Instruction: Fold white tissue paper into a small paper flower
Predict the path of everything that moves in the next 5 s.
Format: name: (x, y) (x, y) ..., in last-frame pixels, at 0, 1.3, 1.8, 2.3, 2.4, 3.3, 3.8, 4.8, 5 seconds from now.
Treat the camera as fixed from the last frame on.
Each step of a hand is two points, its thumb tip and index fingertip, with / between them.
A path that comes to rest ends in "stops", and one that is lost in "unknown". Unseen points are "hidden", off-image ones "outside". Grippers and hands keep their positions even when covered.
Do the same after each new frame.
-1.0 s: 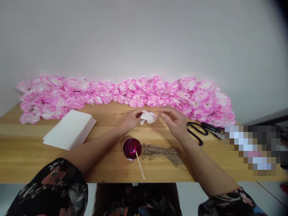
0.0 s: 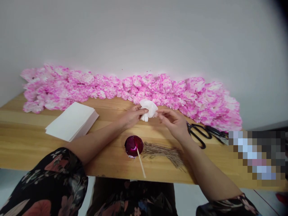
white tissue paper flower: (148, 109) (149, 112) (150, 112) (151, 112) (151, 112) (154, 116) (152, 113) (150, 111) (150, 112)
left hand: (150, 111)/(149, 108) (153, 112)/(151, 111) (153, 112)/(152, 110) (153, 113)/(151, 109) (152, 113)/(152, 109) (154, 119)/(153, 116) (154, 117)/(150, 113) (154, 116)/(152, 114) (154, 116)/(152, 112)
right hand: (158, 115)/(155, 113) (164, 111)/(162, 111) (157, 114)/(156, 116) (164, 111)/(165, 101) (162, 112)/(162, 102) (161, 113)/(160, 103) (158, 115)/(158, 113) (168, 109)/(164, 107) (160, 113)/(158, 110)

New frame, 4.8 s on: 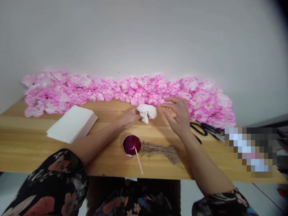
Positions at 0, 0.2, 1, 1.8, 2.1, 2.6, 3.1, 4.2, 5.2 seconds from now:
white tissue paper flower: (147, 112) (146, 112) (145, 110) (149, 114) (149, 115) (149, 115) (149, 114) (151, 118) (146, 111)
right hand: (163, 109)/(160, 107) (156, 113)/(154, 111) (149, 119)/(149, 121) (157, 112)/(155, 112) (156, 113)/(154, 112) (154, 116)/(153, 115) (149, 123)/(148, 124) (157, 112)/(155, 112) (162, 110)/(160, 107)

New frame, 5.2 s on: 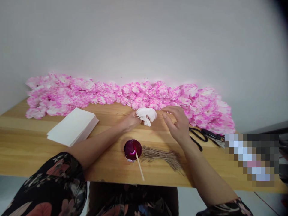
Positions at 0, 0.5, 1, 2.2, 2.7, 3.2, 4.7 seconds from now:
white tissue paper flower: (147, 115) (146, 116) (146, 116) (147, 118) (149, 120) (149, 116) (150, 122)
left hand: (150, 118)/(150, 116) (151, 121)/(150, 118) (150, 119)/(151, 116) (150, 120)/(148, 116) (151, 123)/(149, 117) (151, 118)/(149, 116) (151, 125)/(150, 119)
right hand: (164, 115)/(162, 111) (154, 121)/(153, 123) (159, 117)/(156, 114) (155, 119)/(155, 120) (156, 119)/(153, 119) (162, 114)/(159, 111) (154, 123)/(151, 123)

